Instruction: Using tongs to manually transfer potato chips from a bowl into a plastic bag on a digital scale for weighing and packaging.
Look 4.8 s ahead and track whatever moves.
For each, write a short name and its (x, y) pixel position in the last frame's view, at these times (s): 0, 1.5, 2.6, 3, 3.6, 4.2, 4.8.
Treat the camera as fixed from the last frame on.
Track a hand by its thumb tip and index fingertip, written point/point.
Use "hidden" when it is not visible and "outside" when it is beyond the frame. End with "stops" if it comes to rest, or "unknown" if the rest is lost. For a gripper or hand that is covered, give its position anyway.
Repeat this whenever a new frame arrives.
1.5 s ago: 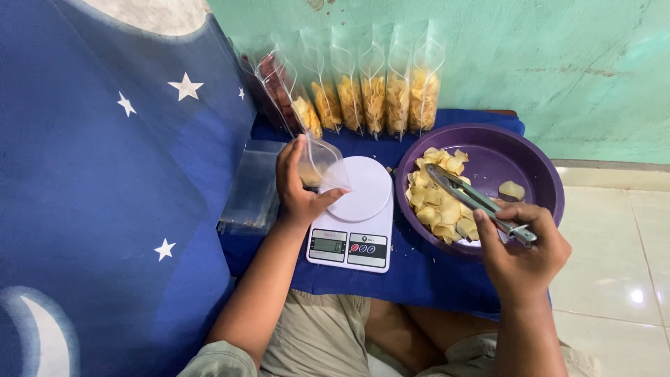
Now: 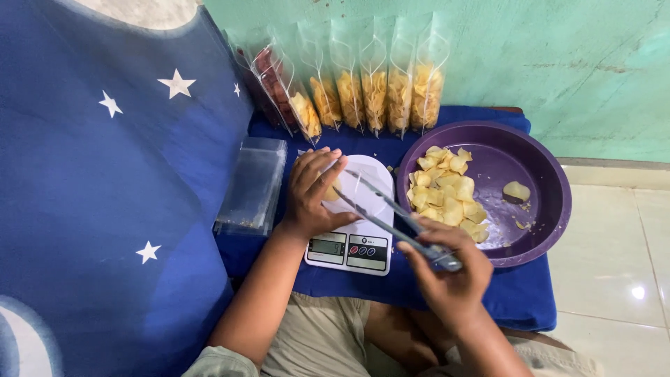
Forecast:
metal tongs: (398, 221) (459, 144) (465, 144) (455, 150) (477, 144) (468, 148) (486, 141)
clear plastic pouch: (340, 185) (320, 165) stops
left hand: (367, 213)/(345, 160) (351, 196)/(301, 137) stops
right hand: (401, 248)/(425, 236) (466, 144)/(473, 117) (471, 136)/(478, 117) (460, 139)/(468, 120) (488, 127)/(501, 116) (478, 131)/(492, 116) (506, 123)/(519, 115)

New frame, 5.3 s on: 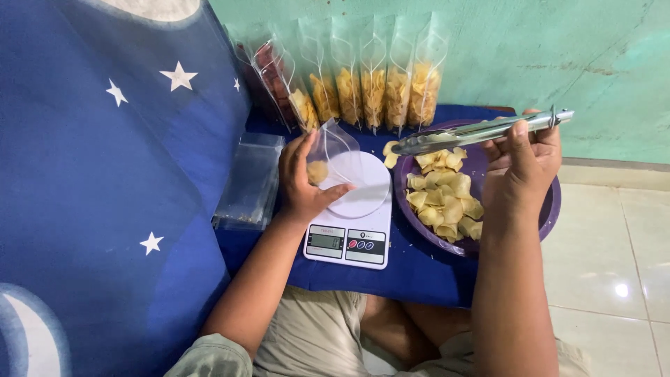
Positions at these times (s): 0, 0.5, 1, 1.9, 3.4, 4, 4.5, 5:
metal tongs: (482, 132) (447, 142) (379, 171) (465, 134) (471, 135) (408, 159) (472, 143) (494, 139)
clear plastic pouch: (334, 158) (336, 161) (338, 164) (336, 158) (337, 159) (337, 160) (336, 159) (293, 115)
potato chip: (390, 154) (356, 159) (321, 170) hidden hidden hidden hidden hidden
potato chip: hidden hidden hidden hidden (374, 150) (326, 163) hidden hidden
left hand: (358, 184)/(313, 134) (361, 185)/(318, 135) (363, 192)/(325, 137) (358, 188)/(316, 134) (358, 181)/(318, 135) (361, 189)/(322, 137) (357, 188)/(318, 136) (327, 151)/(294, 91)
right hand: (519, 125)/(531, 115) (479, 142)/(498, 128) (387, 183)/(414, 169) (458, 132)/(486, 116) (509, 131)/(521, 119) (421, 162)/(452, 148) (514, 137)/(523, 112) (527, 129)/(550, 108)

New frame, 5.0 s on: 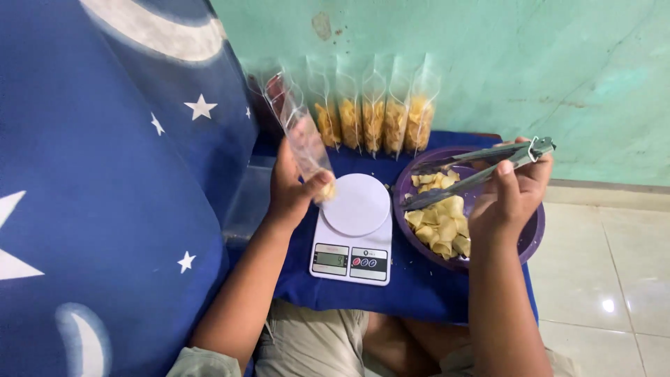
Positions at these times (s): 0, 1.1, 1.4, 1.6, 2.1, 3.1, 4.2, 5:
metal tongs: (479, 168) (450, 198) (436, 206) (430, 216) (412, 229) (458, 215) (463, 216) (360, 214)
clear plastic pouch: (305, 145) (300, 140) (300, 148) (305, 152) (312, 163) (328, 173) (336, 172) (336, 175)
left hand: (336, 177)/(304, 123) (317, 181)/(300, 122) (319, 188)/(306, 127) (323, 190)/(309, 128) (337, 198)/(310, 137) (359, 190)/(316, 144) (362, 185)/(318, 143) (359, 186)/(322, 145)
right hand: (507, 161)/(525, 143) (423, 212)/(472, 174) (408, 210)/(458, 185) (396, 213)/(441, 205) (382, 224)/(426, 223) (434, 207)/(480, 209) (443, 210)/(474, 209) (338, 213)/(368, 206)

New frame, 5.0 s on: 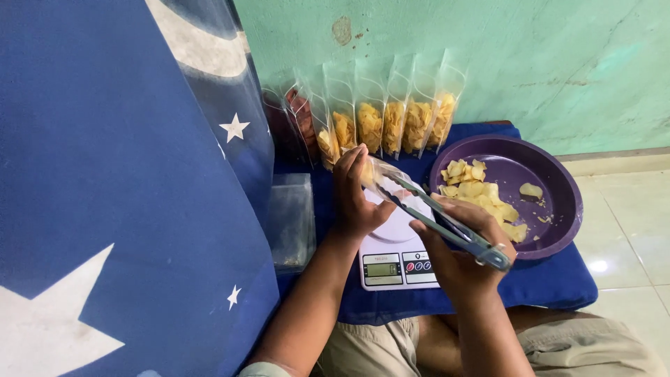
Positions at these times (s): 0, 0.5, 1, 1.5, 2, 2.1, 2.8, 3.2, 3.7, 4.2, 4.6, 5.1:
metal tongs: (440, 218) (522, 214) (518, 202) (518, 200) (517, 201) (517, 203) (533, 205) (501, 196) (480, 188) (532, 201) (524, 209) (495, 218)
potato chip: hidden hidden hidden hidden hidden hidden (461, 184) (410, 171) hidden hidden hidden hidden
left hand: (408, 188)/(368, 152) (404, 182)/(361, 148) (404, 182)/(360, 149) (403, 183)/(360, 148) (405, 182)/(361, 149) (405, 183)/(361, 149) (407, 182)/(362, 150) (408, 185)/(362, 148) (415, 202)/(362, 145) (407, 184)/(357, 147) stops
right hand: (412, 221)/(449, 208) (506, 208)/(536, 205) (502, 197)/(528, 196) (507, 195)/(529, 196) (507, 196)/(526, 196) (509, 198)/(526, 198) (526, 200)/(545, 202) (516, 210)/(534, 193) (495, 212)/(515, 183) (531, 213)/(572, 197) (502, 213)/(533, 200) (480, 228)/(494, 208)

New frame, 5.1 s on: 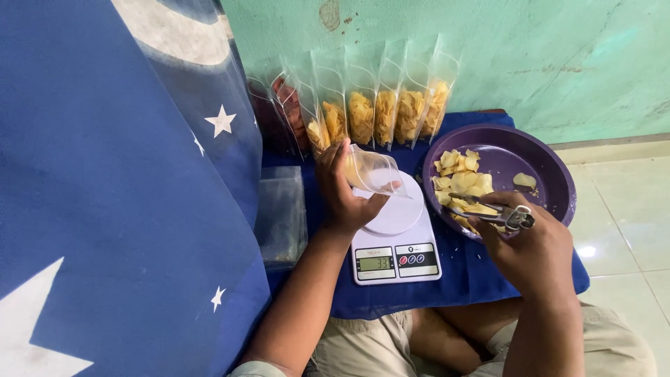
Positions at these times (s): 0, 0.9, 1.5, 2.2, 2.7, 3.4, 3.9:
metal tongs: (489, 210) (507, 211) (507, 238) (526, 220) (488, 203) (498, 205) (521, 224)
potato chip: hidden (449, 175) (401, 177) hidden hidden hidden hidden
potato chip: hidden hidden hidden hidden hidden (446, 168) (412, 164)
right hand: (474, 221)/(488, 201) (488, 214)/(514, 203) (494, 250)/(532, 235) (517, 230)/(559, 222) (471, 209)/(493, 192) (478, 209)/(498, 199) (504, 242)/(548, 224)

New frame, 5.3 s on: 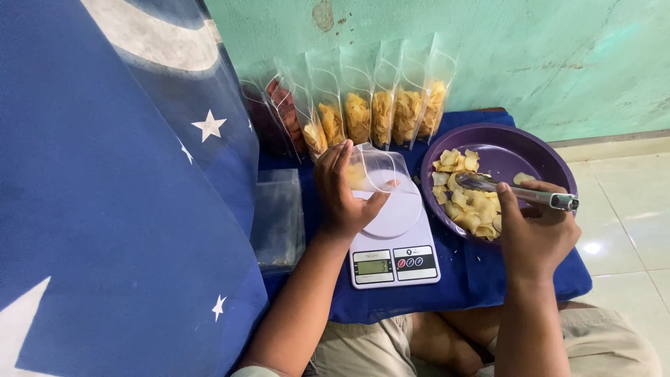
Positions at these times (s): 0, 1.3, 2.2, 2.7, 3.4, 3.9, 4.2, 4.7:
metal tongs: (515, 192) (490, 224) (542, 213) (491, 207) (521, 210) (550, 211) (566, 211) (555, 213)
potato chip: (456, 181) (393, 165) hidden hidden hidden hidden hidden hidden
right hand: (504, 188)/(525, 188) (470, 230)/(514, 223) (520, 214)/(554, 202) (476, 215)/(501, 199) (502, 209)/(524, 198) (537, 201)/(562, 206) (553, 200)/(581, 208) (554, 199)/(580, 210)

